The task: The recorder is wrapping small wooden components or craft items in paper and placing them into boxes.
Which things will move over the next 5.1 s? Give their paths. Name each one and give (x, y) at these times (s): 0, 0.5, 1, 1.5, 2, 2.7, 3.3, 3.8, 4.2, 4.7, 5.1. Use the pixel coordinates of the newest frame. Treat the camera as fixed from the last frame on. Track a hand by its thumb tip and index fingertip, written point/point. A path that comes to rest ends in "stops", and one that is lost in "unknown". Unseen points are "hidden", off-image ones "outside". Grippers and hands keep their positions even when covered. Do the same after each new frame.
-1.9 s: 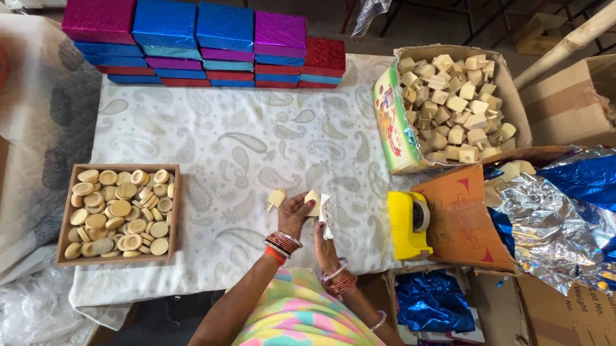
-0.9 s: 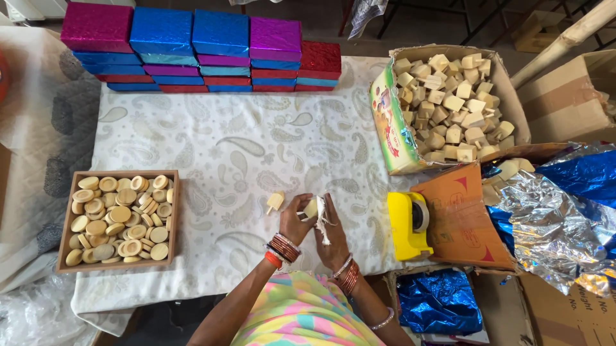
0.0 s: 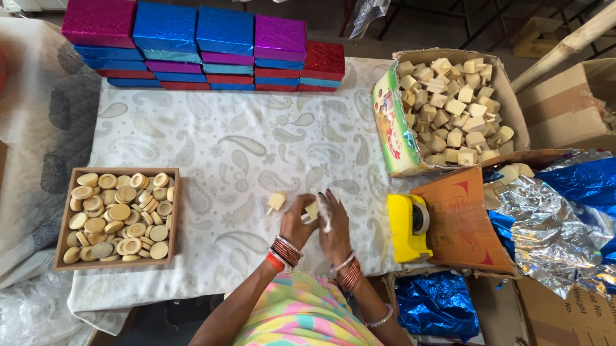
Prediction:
wooden spinning top: (312, 210) (316, 212) (321, 213) (319, 216) (321, 209) (309, 198) (306, 205) (303, 205) (302, 203) (302, 203) (314, 212)
small piece of white paper: (325, 214) (328, 202) (332, 199) (330, 205) (330, 198) (325, 211) (321, 219) (318, 219) (316, 215) (316, 215) (324, 198)
left hand: (321, 220)/(313, 200) (323, 221)/(316, 199) (326, 222)/(320, 202) (323, 224)/(323, 202) (321, 216)/(313, 200) (311, 206)/(308, 194) (307, 211)/(305, 203) (306, 211)/(302, 203) (306, 212)/(303, 203) (304, 213)/(302, 203) (311, 217)/(310, 207)
right hand: (322, 211)/(321, 197) (326, 208)/(327, 199) (331, 210)/(329, 215) (329, 210)/(325, 207) (332, 210)/(320, 213) (321, 224)/(318, 219) (318, 231)/(317, 220) (319, 232)/(319, 211) (318, 226)/(320, 203) (317, 227)/(318, 201) (325, 213)/(314, 216)

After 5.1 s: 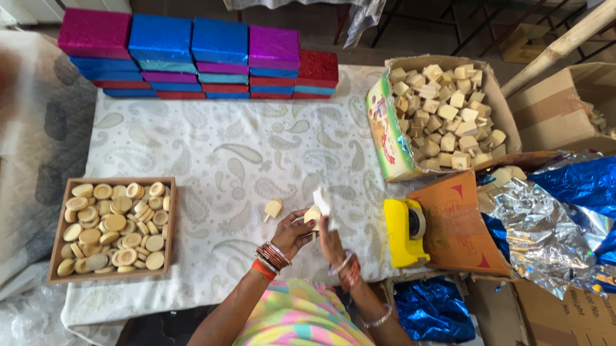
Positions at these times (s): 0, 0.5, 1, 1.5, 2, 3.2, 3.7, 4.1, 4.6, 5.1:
wooden spinning top: (313, 216) (315, 212) (311, 213) (314, 215) (319, 219) (296, 207) (294, 206) (309, 215) stops
small piece of white paper: (322, 203) (329, 204) (323, 207) (325, 204) (324, 200) (310, 222) (309, 218) (315, 202) (313, 202) (320, 202)
left hand: (310, 222)/(309, 212) (313, 217)/(311, 209) (310, 218)/(307, 208) (310, 221)/(309, 209) (320, 228)/(314, 206) (301, 215)/(299, 205) (299, 214)/(296, 204) (310, 225)/(309, 213) stops
right hand: (324, 218)/(313, 220) (329, 219)/(318, 217) (327, 225)/(317, 219) (336, 220)/(321, 216) (336, 214)/(317, 213) (313, 230)/(307, 211) (312, 228)/(306, 213) (324, 218)/(315, 204) (324, 214)/(311, 209) (328, 217)/(311, 213)

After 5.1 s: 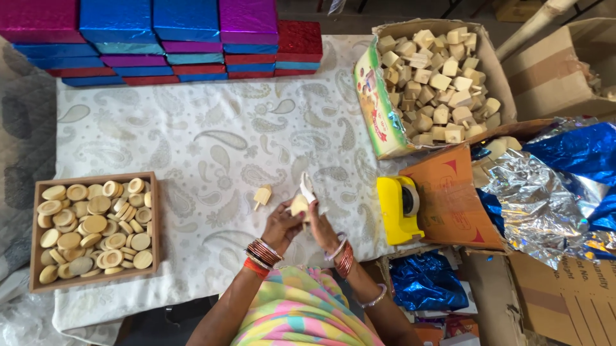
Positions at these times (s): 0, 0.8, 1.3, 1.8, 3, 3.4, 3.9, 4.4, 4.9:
wooden spinning top: (299, 205) (296, 205) (296, 209) (294, 206) (292, 205) (287, 202) stops
small piece of white paper: (308, 189) (308, 195) (308, 198) (306, 199) (305, 192) (302, 211) (298, 215) (299, 210) (297, 215)
left hand: (300, 214)/(298, 201) (293, 211)/(291, 196) (297, 214)/(295, 200) (293, 213)/(290, 204) (296, 212)/(297, 204) (292, 210)/(290, 200) (287, 208)/(286, 200) (288, 205)/(289, 198) (288, 208)/(284, 199)
right hand: (316, 204)/(299, 200) (308, 213)/(306, 200) (313, 214)/(305, 212) (308, 217)/(302, 210) (308, 207)/(297, 211) (302, 221)/(301, 205) (299, 221)/(296, 198) (305, 221)/(299, 222) (298, 217)/(297, 192)

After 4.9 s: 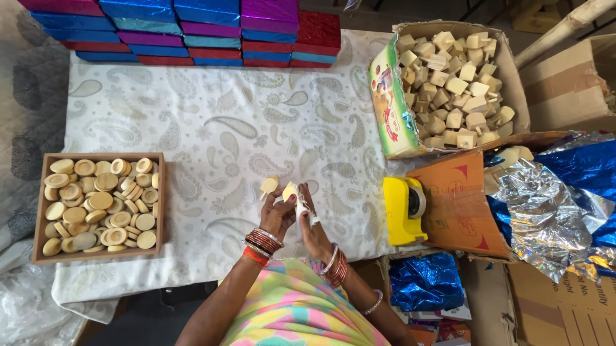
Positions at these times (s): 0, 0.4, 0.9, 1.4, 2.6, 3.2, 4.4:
wooden spinning top: (289, 192) (295, 196) (300, 200) (303, 203) (292, 196) (294, 194) (294, 214)
small piece of white paper: (303, 208) (305, 206) (321, 185) (310, 191) (303, 203) (311, 203) (300, 199)
left hand: (293, 200)/(290, 191) (296, 201)/(294, 197) (299, 203)/(295, 198) (302, 209)/(298, 198) (297, 209)/(291, 195) (294, 203)/(286, 191) (288, 220)/(285, 220)
right hand: (306, 210)/(304, 185) (306, 208)/(308, 184) (330, 191)/(320, 187) (317, 195)/(306, 186) (303, 207)/(298, 187) (310, 205)/(303, 194) (319, 202)/(315, 188)

